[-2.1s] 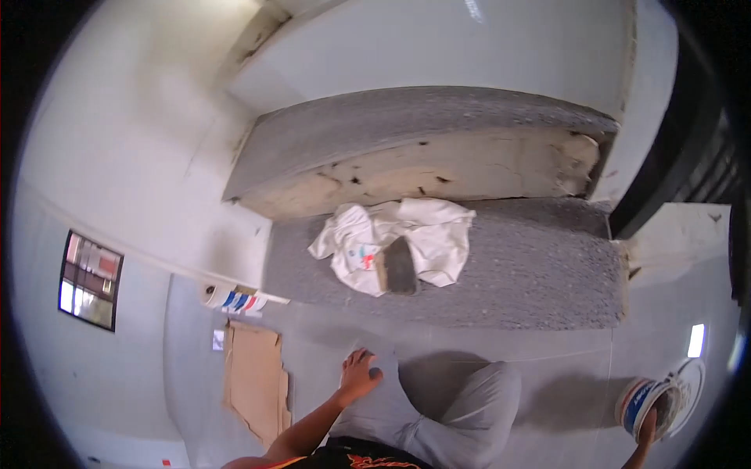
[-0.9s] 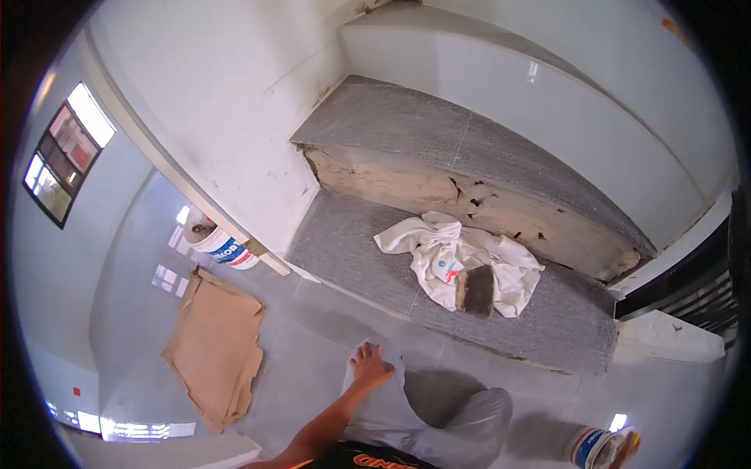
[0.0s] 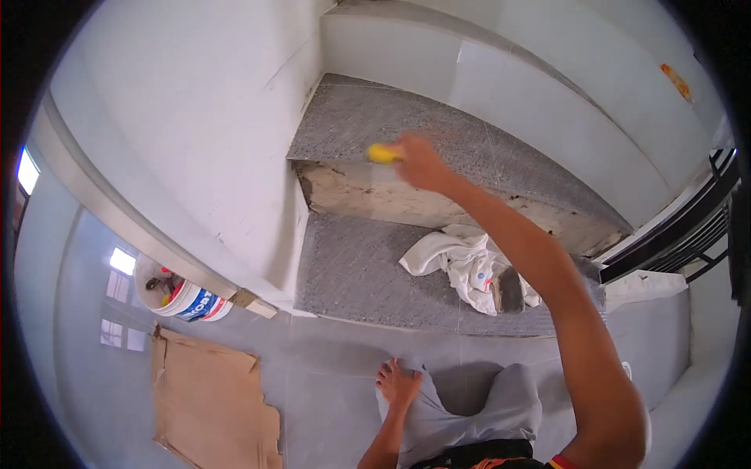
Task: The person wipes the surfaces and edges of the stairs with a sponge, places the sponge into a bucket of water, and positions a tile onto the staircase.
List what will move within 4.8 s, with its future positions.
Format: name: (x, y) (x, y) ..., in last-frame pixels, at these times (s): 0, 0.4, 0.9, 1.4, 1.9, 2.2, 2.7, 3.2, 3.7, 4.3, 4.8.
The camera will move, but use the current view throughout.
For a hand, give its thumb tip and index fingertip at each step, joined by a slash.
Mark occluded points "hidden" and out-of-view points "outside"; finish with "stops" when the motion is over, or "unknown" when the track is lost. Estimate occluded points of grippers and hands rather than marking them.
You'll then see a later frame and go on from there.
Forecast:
yellow sponge: (383, 154) (383, 168) (378, 99) (335, 73) (337, 156) (365, 109) (342, 105) (338, 123) (360, 136) (337, 229) (311, 226)
right hand: (407, 149)/(406, 142) (413, 143)/(411, 126) (385, 99)/(389, 95) (342, 73)/(333, 61) (352, 130)/(331, 126) (378, 112)/(369, 103) (355, 100)/(351, 93) (355, 123)/(343, 115) (370, 132)/(365, 123) (345, 231)/(332, 215) (323, 231)/(309, 220)

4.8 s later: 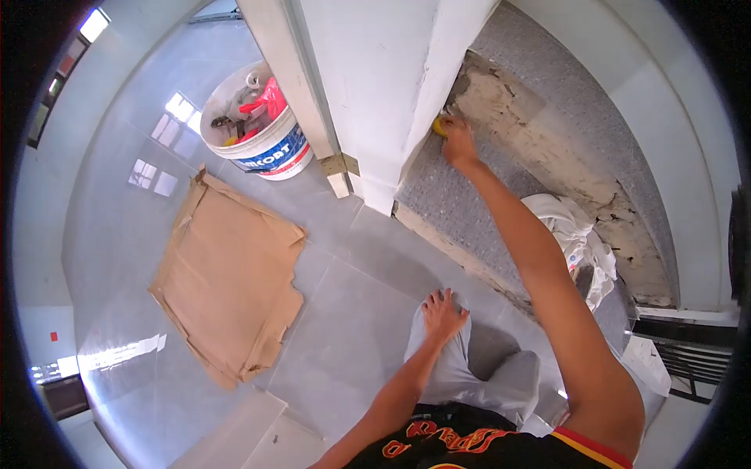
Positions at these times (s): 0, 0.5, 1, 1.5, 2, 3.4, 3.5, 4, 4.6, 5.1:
yellow sponge: (441, 125) (463, 203) (461, 142) (434, 165) (407, 190) (426, 283) (448, 314) (531, 404) (608, 385) (675, 112)
left hand: (463, 308)/(449, 288) (464, 310)/(450, 290) (463, 308)/(448, 288) (462, 308)/(449, 288) (462, 308)/(448, 288) (465, 310)/(453, 290) (467, 314)/(456, 291) (466, 314)/(455, 293) (597, 400)/(604, 369) (680, 113)/(662, 80)
right hand: (451, 136)/(441, 118) (464, 195)/(458, 188) (459, 156)/(468, 131) (448, 128)/(446, 112) (414, 199)/(413, 178) (441, 285)/(431, 264) (459, 325)/(450, 300) (528, 412)/(538, 394) (595, 397)/(620, 379) (668, 196)/(666, 182)

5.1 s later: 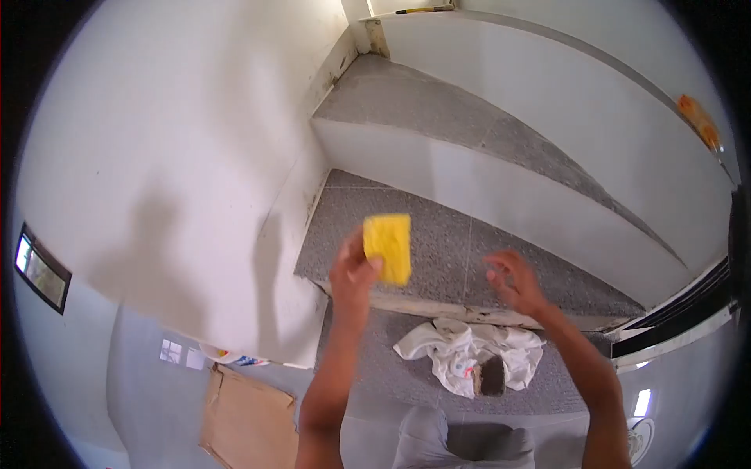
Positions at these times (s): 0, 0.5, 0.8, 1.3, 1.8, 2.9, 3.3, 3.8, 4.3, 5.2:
yellow sponge: (387, 247) (361, 65) (383, 60) (402, 67) (400, 66) (453, 83) (505, 102) (485, 90) (630, 234) (548, 124)
left hand: (381, 252)/(367, 223) (361, 63)/(355, 53) (384, 58)/(379, 49) (404, 70)/(400, 66) (404, 61)/(395, 56) (459, 88)/(451, 83) (503, 110)/(498, 100) (493, 94)/(474, 85) (628, 223)/(617, 204) (561, 129)/(543, 116)
right hand: (490, 281)/(492, 261) (487, 263)/(494, 253) (491, 265)/(496, 255) (495, 262)/(498, 255) (496, 269)/(498, 259) (497, 264)/(500, 257) (497, 261)/(500, 252) (498, 262)/(502, 257) (503, 266)/(504, 259) (562, 370)/(560, 364)

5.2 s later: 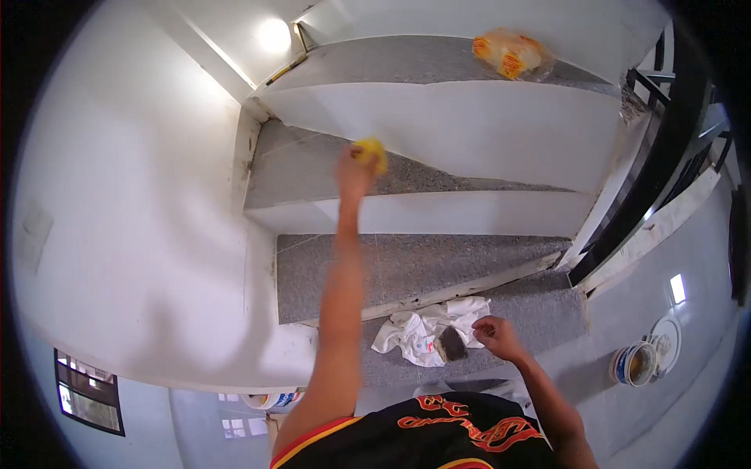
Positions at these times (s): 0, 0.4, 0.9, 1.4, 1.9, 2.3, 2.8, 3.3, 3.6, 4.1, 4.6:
yellow sponge: (370, 156) (412, 155) (355, 155) (497, 269) (370, 159) (386, 158) (573, 188) (477, 181) (597, 250) (537, 173) (597, 373)
left hand: (379, 154)/(365, 151) (424, 157)/(409, 158) (362, 143)/(346, 146) (495, 273)/(485, 259) (413, 300)/(415, 287) (391, 335)/(396, 329) (421, 328)/(424, 321) (431, 328)/(431, 318) (436, 337)/(435, 329) (478, 331)/(478, 315) (417, 387)/(416, 386)
right hand: (474, 331)/(474, 326) (477, 344)/(478, 339) (493, 339)/(495, 334) (521, 292)/(524, 264) (373, 178)/(364, 164) (393, 168)/(396, 161) (569, 210)/(565, 200) (494, 197)/(481, 185) (600, 265)/(599, 243) (545, 197)/(543, 175) (599, 371)/(604, 369)

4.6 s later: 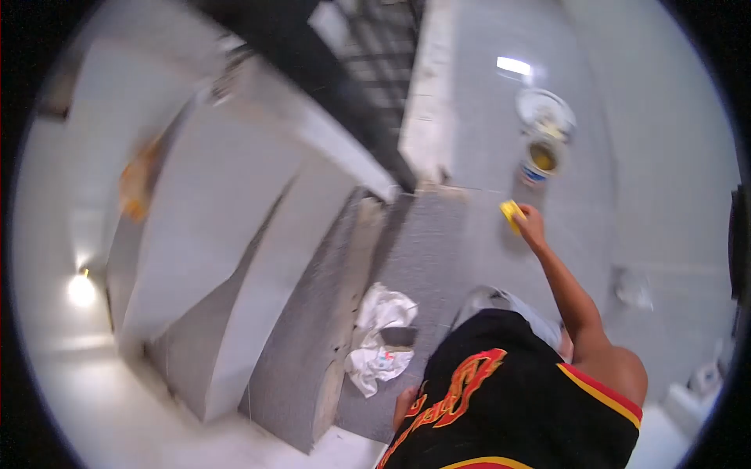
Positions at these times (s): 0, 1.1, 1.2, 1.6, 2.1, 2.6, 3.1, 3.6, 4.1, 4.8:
yellow sponge: (513, 215) (539, 159) (540, 166) (534, 232) (479, 393) (466, 434) (481, 441) hidden hidden (484, 439)
small white bucket with blue label: (541, 159) (541, 159) (541, 159) (533, 224) (485, 379) (474, 430) (485, 436) stops
left hand: (418, 385)/(420, 382) (488, 371)/(470, 382) (493, 375)/(473, 385) (502, 372)/(486, 371) (494, 408)/(478, 403) (489, 439)/(484, 435) (497, 440)/(494, 433) (509, 409)/(513, 403) (504, 409)/(507, 406) (529, 396)/(526, 394)
right hand: (512, 212)/(514, 204) (539, 159)/(533, 162) (543, 167)/(537, 169) (559, 220)/(559, 220) (500, 370)/(498, 365) (481, 400)/(473, 395) (553, 295)/(556, 297) (576, 314)/(577, 312) (598, 331)/(602, 330) (604, 332)/(606, 330)

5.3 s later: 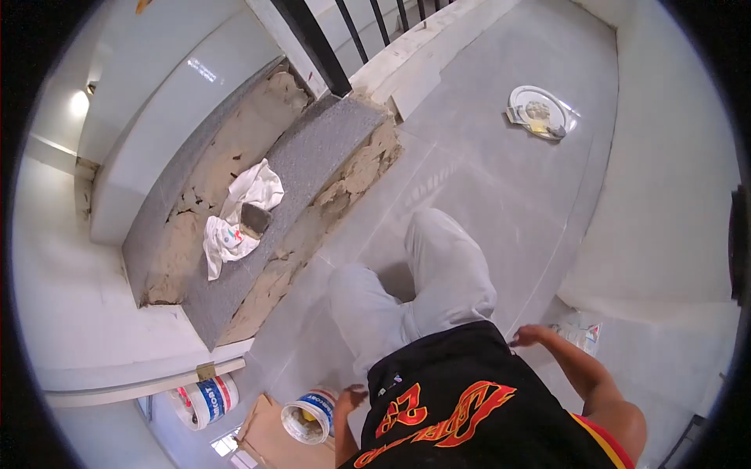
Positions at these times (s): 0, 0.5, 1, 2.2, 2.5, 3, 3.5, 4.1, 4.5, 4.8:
white rectangular tile: (415, 88) (415, 88) (418, 84) (336, 113) (284, 119) (289, 116) stops
left hand: (364, 391)/(362, 384) (387, 179)/(383, 163) (421, 88)/(414, 76) (312, 103)/(305, 101) (265, 113)/(259, 114) (270, 106)/(265, 106) (274, 100)/(268, 99) (285, 106)/(278, 101) (397, 238)/(390, 257) (393, 221)/(385, 242)
right hand: (508, 344)/(515, 338) (523, 244)/(527, 236) (529, 258)/(532, 259) (532, 273)/(533, 271) (531, 279)/(532, 276) (533, 282)/(534, 279) (531, 285)/(531, 283) (529, 293)/(529, 292) (516, 264)/(515, 261) (523, 268)/(517, 263)

